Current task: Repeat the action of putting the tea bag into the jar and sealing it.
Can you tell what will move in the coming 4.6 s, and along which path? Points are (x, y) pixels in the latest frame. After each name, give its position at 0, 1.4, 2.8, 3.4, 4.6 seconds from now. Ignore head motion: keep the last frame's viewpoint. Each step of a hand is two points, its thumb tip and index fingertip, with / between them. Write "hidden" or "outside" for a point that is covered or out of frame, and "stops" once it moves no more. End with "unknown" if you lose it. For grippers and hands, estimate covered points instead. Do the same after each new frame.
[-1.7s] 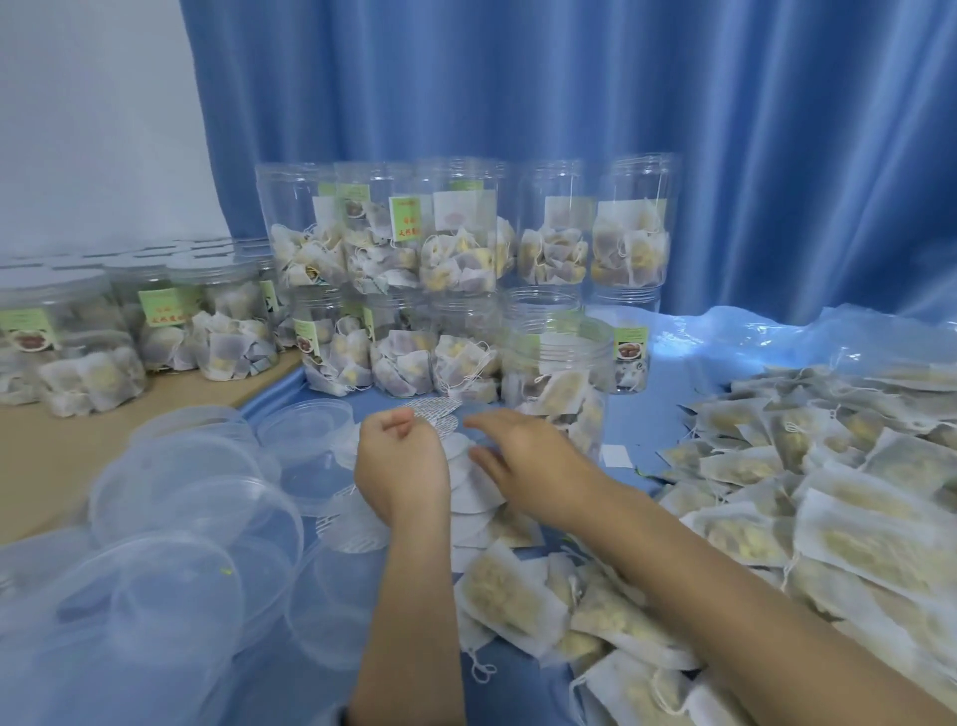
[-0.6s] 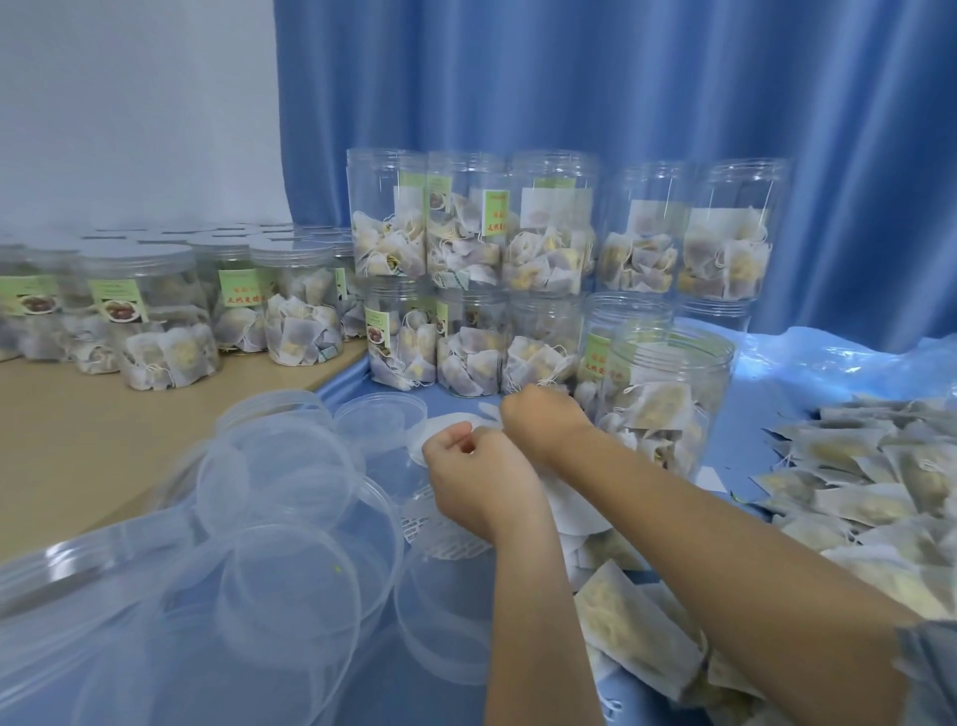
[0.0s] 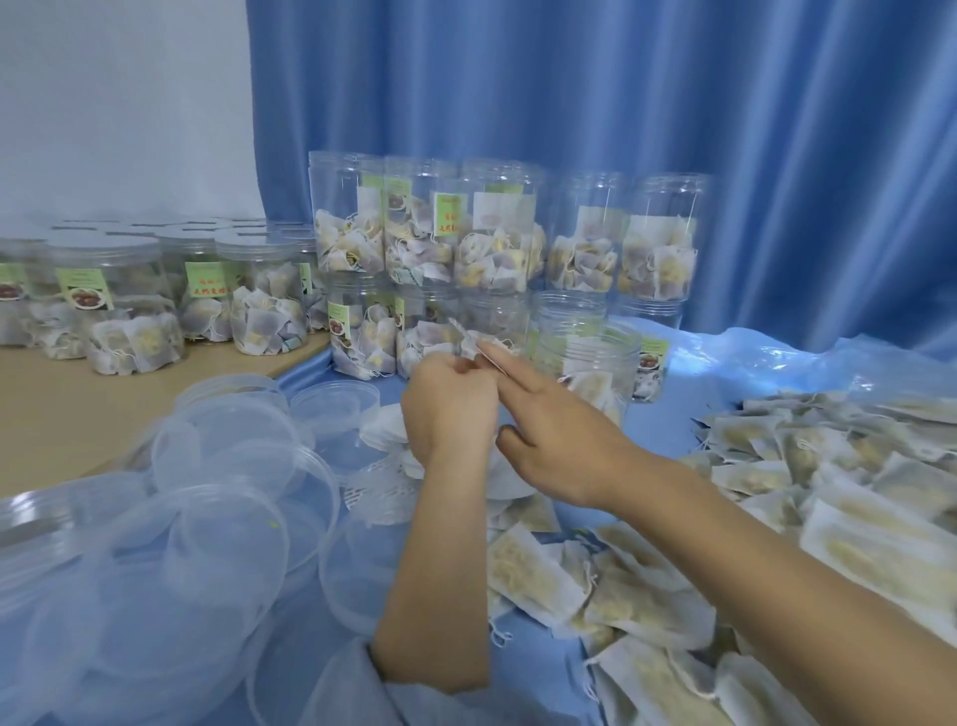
clear jar of tea bags with green label: (595, 382) (595, 382) (595, 382) (541, 353) (518, 354)
clear plastic lid: (456, 352) (516, 362) (579, 337) (598, 293) (588, 300)
round white printed seal liner: (470, 344) (514, 372) (576, 334) (602, 289) (592, 296)
left hand: (466, 369)/(478, 368) (471, 329)/(488, 324) (548, 409)/(510, 354) (469, 350)/(491, 346) (462, 354)/(485, 349)
right hand: (495, 418)/(469, 349) (531, 369)/(538, 301) (543, 390)/(559, 315) (556, 330)/(576, 276) (618, 295)/(603, 297)

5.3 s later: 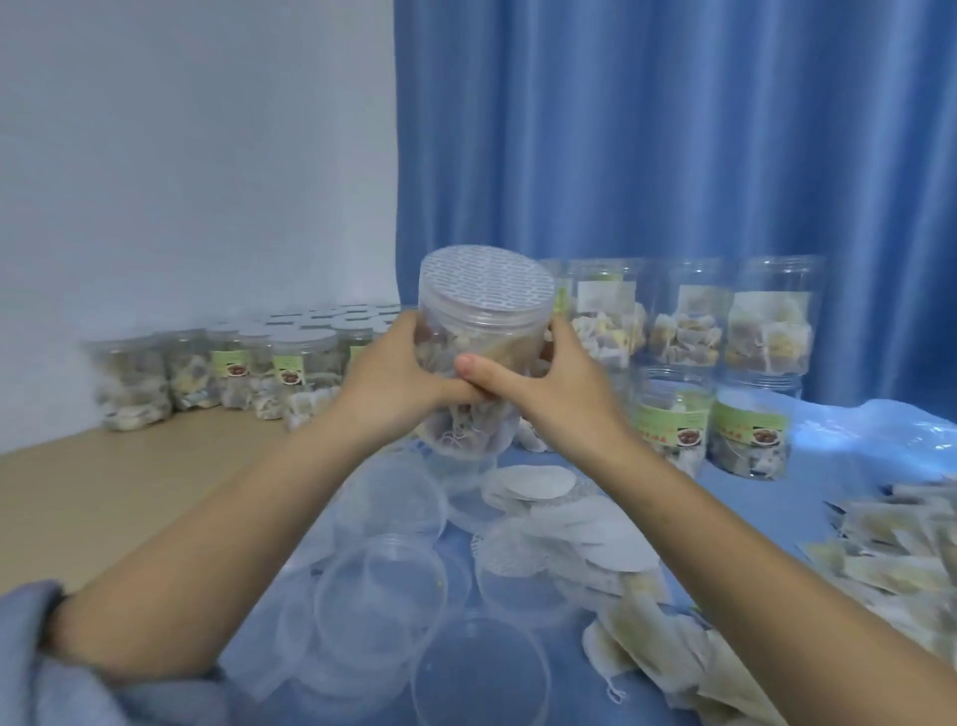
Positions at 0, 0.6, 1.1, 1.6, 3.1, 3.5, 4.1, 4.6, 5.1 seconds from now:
clear jar of tea bags with green label: (478, 364) (221, 436) (346, 404) (360, 390) stops
clear jar of tea bags with green label: (670, 419) (670, 419) (670, 419) (670, 419) (670, 419) (670, 419) (695, 446) (732, 455) (732, 455)
clear plastic lid: (486, 287) (219, 367) (341, 354) (358, 345) stops
round white printed seal liner: (486, 278) (219, 361) (341, 350) (358, 342) stops
clear plastic lid: hidden hidden hidden hidden hidden hidden hidden (635, 484) (593, 474)
white tea bag: hidden hidden hidden hidden (746, 519) (673, 374) hidden hidden hidden
left hand: (500, 393)/(451, 330) (222, 446)/(189, 405) (316, 420)/(308, 400) (378, 393)/(376, 363) (692, 478)/(690, 461) (663, 459)/(657, 440) (657, 456)/(648, 444) (592, 431)/(589, 420) (596, 497)/(585, 484)
right hand: (456, 362)/(509, 306) (160, 423)/(241, 371) (315, 391)/(365, 376) (373, 377)/(389, 345) (732, 476)/(717, 470) (683, 365)/(682, 359) (697, 414)/(705, 398) (680, 460)/(658, 449) (618, 491)/(618, 500)

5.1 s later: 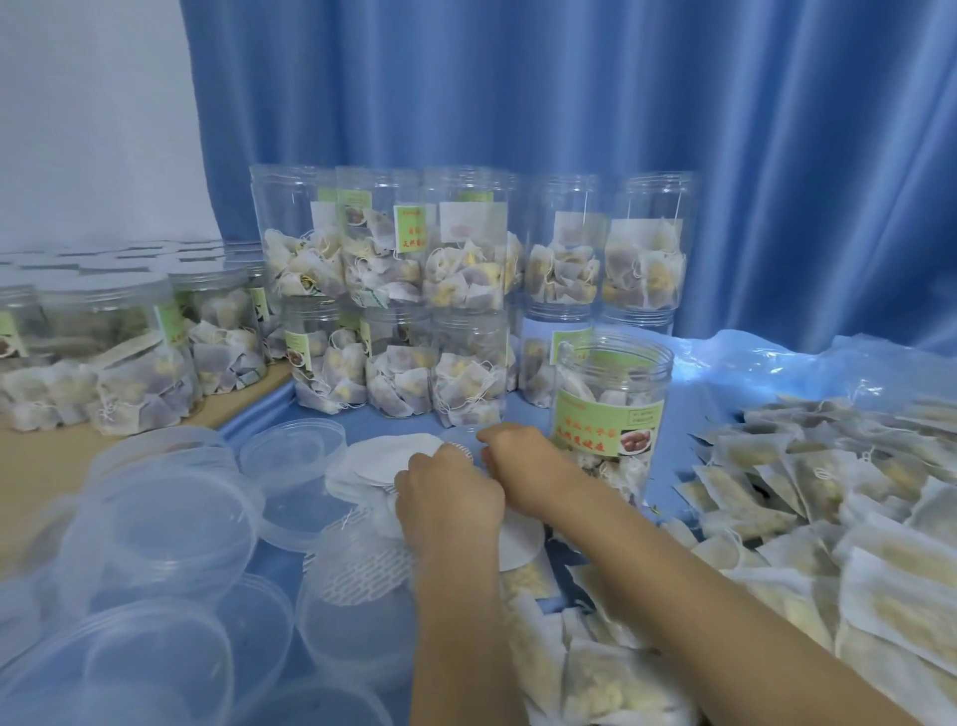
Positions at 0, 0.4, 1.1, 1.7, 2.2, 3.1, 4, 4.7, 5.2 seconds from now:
clear jar of tea bags with green label: (607, 419) (607, 419) (607, 419) (607, 419) (607, 419) (607, 419) (607, 419) (638, 430) (607, 416)
clear plastic lid: (465, 442) (463, 440) (506, 428) (532, 354) (459, 407) (513, 406) (616, 345) (672, 375) (673, 389)
round white printed seal liner: (389, 513) (387, 517) (417, 501) (463, 422) (469, 428) (527, 409) (617, 340) (679, 370) (681, 388)
left hand: (468, 471)/(456, 455) (451, 475)/(453, 463) (489, 475)/(451, 473) (398, 422)/(429, 429) (506, 403)/(516, 380) (536, 365)/(479, 377) (544, 422)/(538, 412) (567, 408)/(575, 431) (541, 399)/(511, 395)
right hand: (495, 457)/(494, 470) (450, 449)/(485, 432) (503, 422)/(500, 381) (579, 349)/(595, 307) (518, 385)/(498, 358) (558, 349)/(494, 348) (568, 357)/(559, 316) (634, 397)/(668, 312) (692, 428)/(670, 312)

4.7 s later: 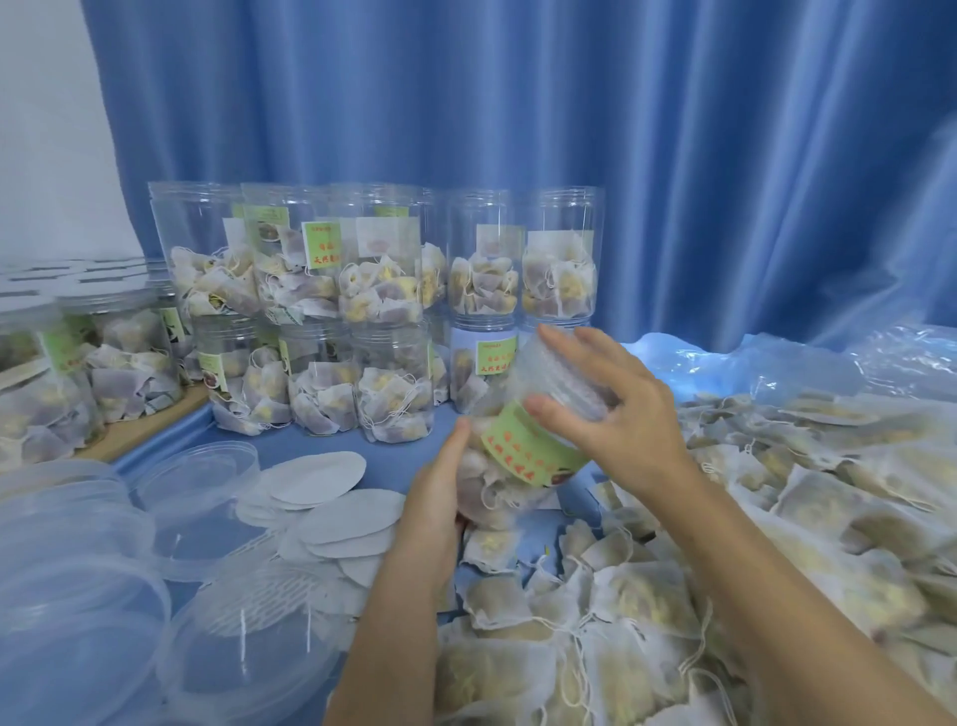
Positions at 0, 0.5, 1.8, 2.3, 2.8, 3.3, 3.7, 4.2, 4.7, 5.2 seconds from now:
clear jar of tea bags with green label: (523, 437) (497, 426) (500, 387) (336, 353) outside outside outside outside hidden hidden
clear plastic lid: (561, 382) (560, 395) (488, 313) (360, 303) outside outside outside outside hidden hidden
round white printed seal liner: (565, 377) (565, 394) (488, 302) (362, 292) outside outside outside outside hidden hidden
left hand: (470, 418)/(485, 439) (433, 411)/(419, 408) (527, 434)/(485, 353) (391, 440)/(310, 313) outside outside outside outside (464, 263)/(456, 247) (401, 249)/(314, 196)
right hand: (516, 405)/(538, 323) (558, 434)/(544, 323) (507, 373)/(545, 299) (332, 397)/(383, 270) outside outside outside outside (442, 237)/(441, 217) (357, 218)/(421, 134)

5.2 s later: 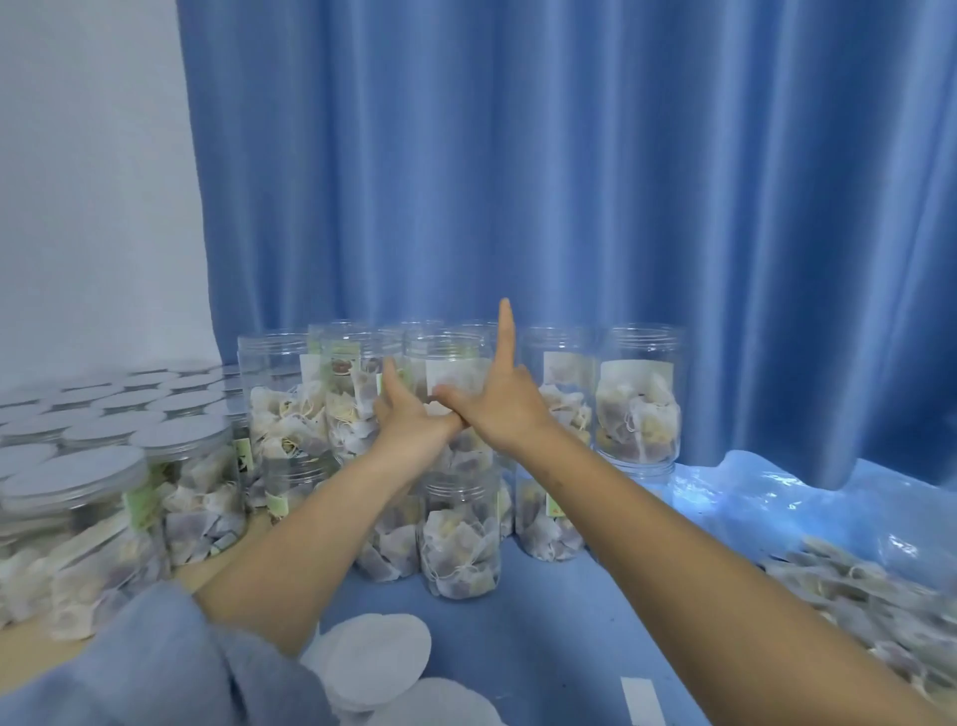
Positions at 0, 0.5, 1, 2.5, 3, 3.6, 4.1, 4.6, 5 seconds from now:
clear jar of tea bags with white-backed label: (459, 389) (501, 379) (614, 644) outside stops
clear plastic lid: outside outside outside outside outside outside outside (344, 716) (398, 725)
round white printed seal liner: hidden hidden hidden hidden hidden (415, 707) (490, 635) (478, 649) (496, 631)
left hand: (477, 408)/(391, 351) (515, 407)/(449, 350) (629, 659)/(530, 566) (486, 690)/(485, 666) (445, 714)/(423, 692) outside (424, 668)/(362, 626) (360, 648)/(290, 635) (427, 677)/(486, 655)
right hand: (434, 382)/(500, 296) (491, 390)/(518, 351) (647, 653)/(665, 581) (567, 584)/(567, 552) unknown

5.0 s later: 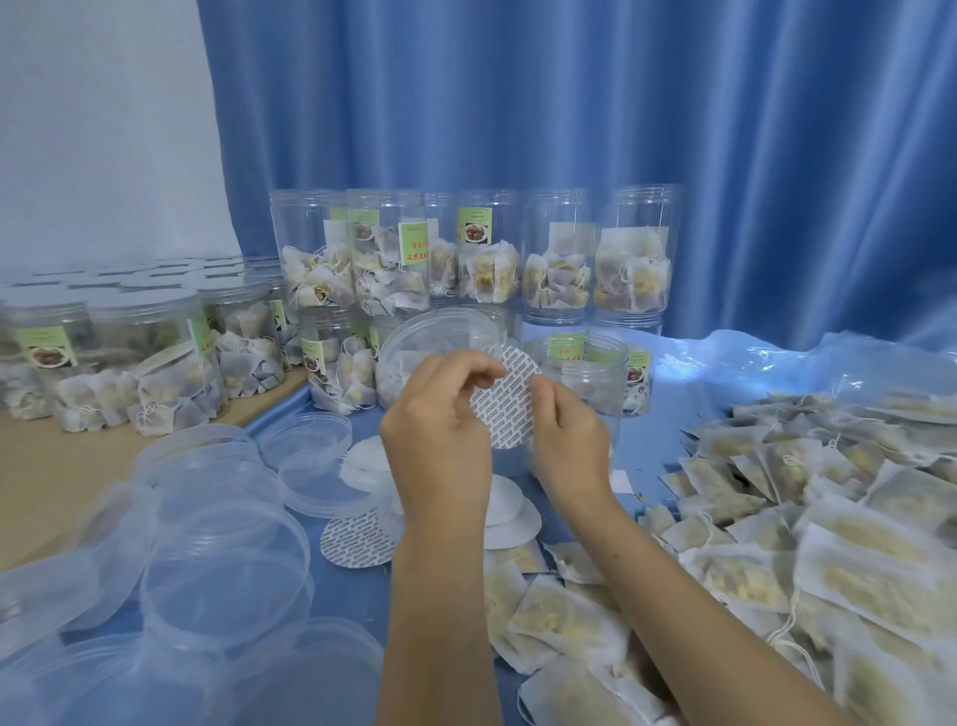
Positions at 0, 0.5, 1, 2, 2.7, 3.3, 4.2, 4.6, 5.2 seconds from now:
clear jar of tea bags with white-backed label: (585, 386) (585, 386) (585, 386) (585, 386) (595, 424) (559, 389) (564, 399) (635, 376) (539, 284)
clear plastic lid: (441, 364) (494, 368) (472, 366) (574, 336) (598, 395) (652, 372) (643, 377) (680, 328) (551, 259)
round white printed seal liner: (504, 397) (510, 360) (471, 363) (579, 335) (597, 393) (650, 374) (642, 377) (668, 321) (540, 257)
left hand: (454, 396)/(499, 367) (446, 411)/(418, 396) (410, 375)/(435, 365) (465, 389)/(511, 372) (488, 407)/(497, 406) (469, 391)/(465, 377) (460, 390)/(480, 382) (507, 380)/(499, 382) (535, 399)/(496, 246)
right hand: (540, 375)/(530, 419) (544, 358)/(523, 358) (499, 344)/(473, 363) (533, 342)/(539, 317) (547, 435)/(559, 355) (630, 365)/(633, 298) (650, 356)/(599, 370) (640, 412)/(655, 321) (471, 370)/(563, 251)

